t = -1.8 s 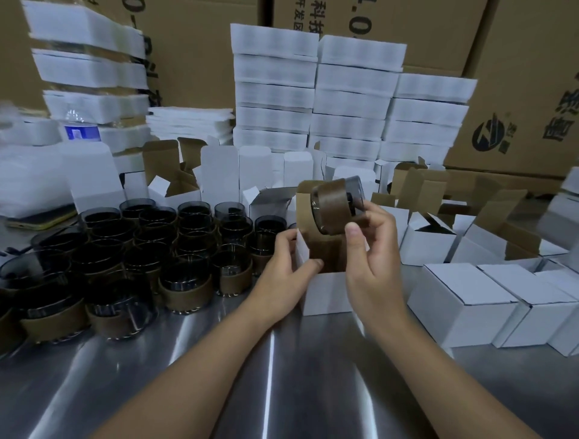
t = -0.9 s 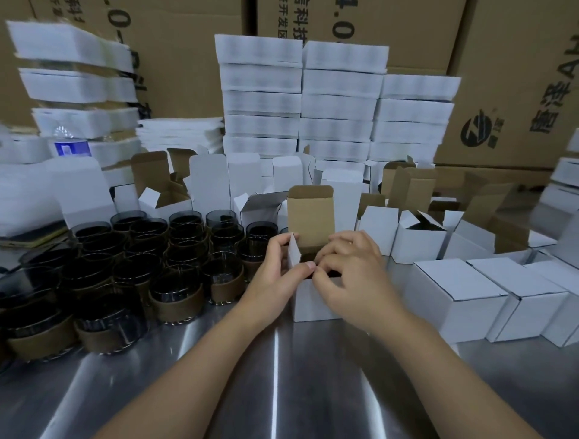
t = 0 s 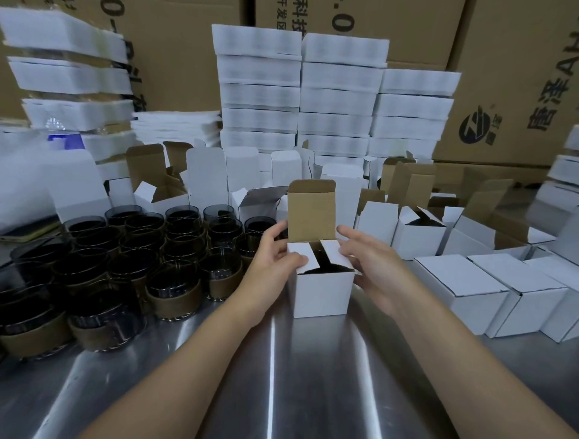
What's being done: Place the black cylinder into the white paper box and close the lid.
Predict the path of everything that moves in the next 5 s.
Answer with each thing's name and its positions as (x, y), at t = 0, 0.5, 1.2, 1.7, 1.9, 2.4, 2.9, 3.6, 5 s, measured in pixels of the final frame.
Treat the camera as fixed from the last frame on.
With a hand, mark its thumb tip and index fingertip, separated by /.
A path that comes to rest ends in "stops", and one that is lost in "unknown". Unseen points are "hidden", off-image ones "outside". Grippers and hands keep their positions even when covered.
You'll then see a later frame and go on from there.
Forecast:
left hand: (303, 256)/(295, 220) (302, 260)/(305, 243) (295, 257)/(307, 253) (327, 297)/(318, 263) (325, 290)/(320, 256) (309, 257)/(315, 249) (299, 253)/(304, 258) (313, 261)/(311, 234) (274, 228)/(290, 226)
right hand: (340, 250)/(334, 226) (339, 249)/(328, 238) (323, 261)/(320, 254) (320, 291)/(311, 259) (323, 285)/(313, 253) (319, 267)/(310, 242) (320, 258)/(301, 253) (317, 258)/(319, 242) (315, 270)/(329, 243)

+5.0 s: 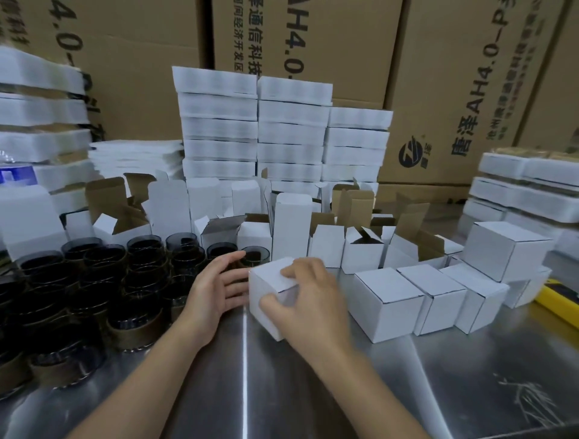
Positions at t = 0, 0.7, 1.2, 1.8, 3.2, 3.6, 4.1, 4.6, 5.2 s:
white paper box: (273, 297) (460, 252) (438, 259) stops
dark glass cup with brown sleeve: (181, 297) (181, 297) (181, 297) (181, 297) hidden (195, 235) (276, 233) (279, 267) (273, 278)
white paper box: (414, 252) (414, 252) (414, 252) (377, 254) hidden hidden (274, 291) (277, 297) (278, 299)
left hand: (232, 254)/(247, 252) (239, 258)/(262, 261) (246, 259)/(268, 263) (259, 270)/(272, 274) unknown
right hand: (268, 290)/(281, 266) (456, 245)/(468, 232) (429, 230)/(450, 206) (380, 237)/(383, 221) unknown

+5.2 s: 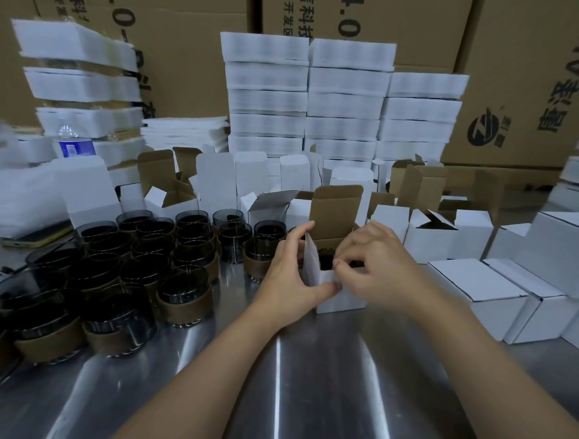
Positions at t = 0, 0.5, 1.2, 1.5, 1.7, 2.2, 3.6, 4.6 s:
left hand: (344, 284)/(317, 219) (318, 243)/(319, 215) (319, 258)/(304, 222) (320, 259)/(319, 239) (322, 258)/(319, 248) (320, 262)/(319, 259) (344, 273)/(342, 255) (320, 265)/(338, 263)
right hand: (333, 257)/(330, 264) (363, 242)/(350, 230) (347, 255)/(337, 237) (348, 255)/(339, 237) (349, 250)/(342, 243) (342, 257)/(338, 255) (337, 276)/(322, 247) (334, 264)/(323, 255)

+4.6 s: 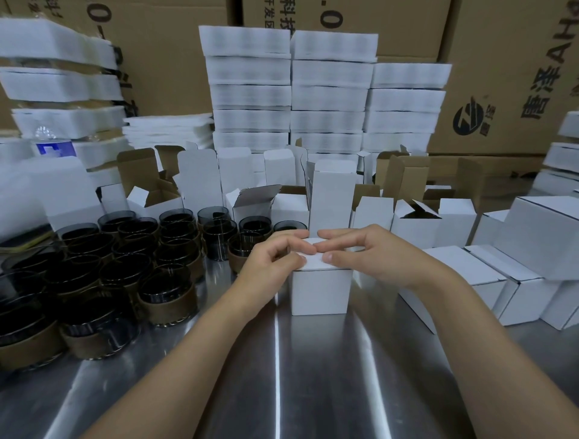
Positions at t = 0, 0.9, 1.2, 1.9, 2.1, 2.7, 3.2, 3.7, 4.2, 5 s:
white paper box: (320, 282) (321, 282) (321, 282) (326, 250) (460, 150) outside (562, 165) stops
white paper box: (372, 214) (372, 214) (372, 214) (372, 214) (372, 214) (372, 214) (372, 214) (360, 216) (380, 205) (331, 253)
left hand: (304, 259)/(319, 255) (301, 257)/(318, 263) (301, 257)/(323, 260) (277, 229)/(295, 223) (290, 238)/(305, 228) (299, 247)/(311, 236) (315, 268)/(322, 274) (321, 281)/(326, 288) (321, 282)/(326, 289) (334, 272)/(291, 215)
right hand: (316, 257)/(304, 247) (316, 261)/(304, 254) (313, 252)/(303, 252) (314, 246)/(325, 217) (457, 147)/(475, 112) outside (481, 147)/(477, 133) (358, 221)/(373, 175) (380, 194)/(381, 185) (341, 201)/(341, 214)

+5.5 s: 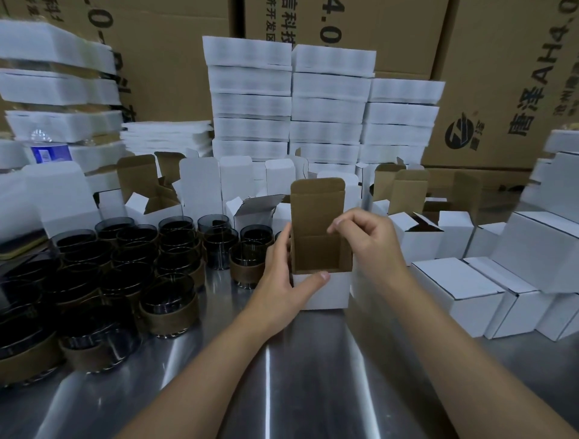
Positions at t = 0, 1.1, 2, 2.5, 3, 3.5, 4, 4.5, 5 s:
dark glass cup with brown sleeve: hidden hidden (347, 223) (316, 211) (313, 247) (312, 264) (312, 264) (312, 264) hidden
white paper box: (321, 279) (300, 262) (308, 264) (313, 280) (315, 288) (314, 285) (315, 283) (317, 286) (319, 291)
left hand: (329, 274)/(292, 218) (318, 262)/(251, 206) (317, 260)/(262, 212) (329, 282)/(280, 221) (337, 283)/(291, 224) (332, 288)/(284, 226) (282, 244)/(288, 234) (291, 240)/(293, 235) (304, 256)/(304, 244)
right hand: (335, 221)/(326, 234) (299, 266)/(305, 254) (345, 224)/(350, 216) (319, 218)/(326, 210) (307, 253)/(313, 248) (316, 240)/(303, 248) (336, 243)/(320, 236) (333, 242)/(318, 234) (319, 262)/(303, 234)

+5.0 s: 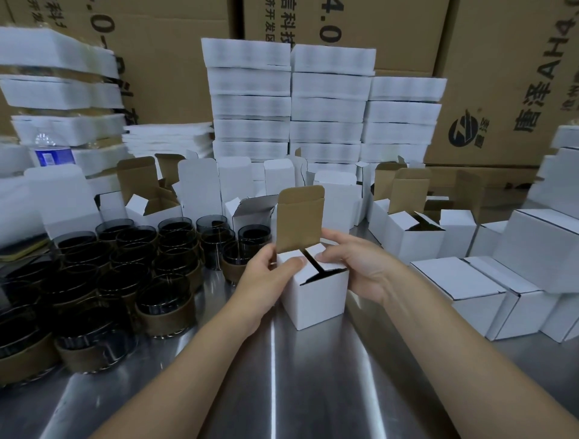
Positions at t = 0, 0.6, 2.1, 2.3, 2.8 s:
left hand: (301, 257)/(301, 244) (301, 258)/(291, 232) (324, 283)/(315, 261) (323, 286)/(315, 261) (318, 275)/(318, 254)
right hand: (316, 262)/(300, 234) (321, 261)/(306, 228) (317, 285)/(300, 249) (313, 285)/(296, 251) (317, 280)/(296, 253)

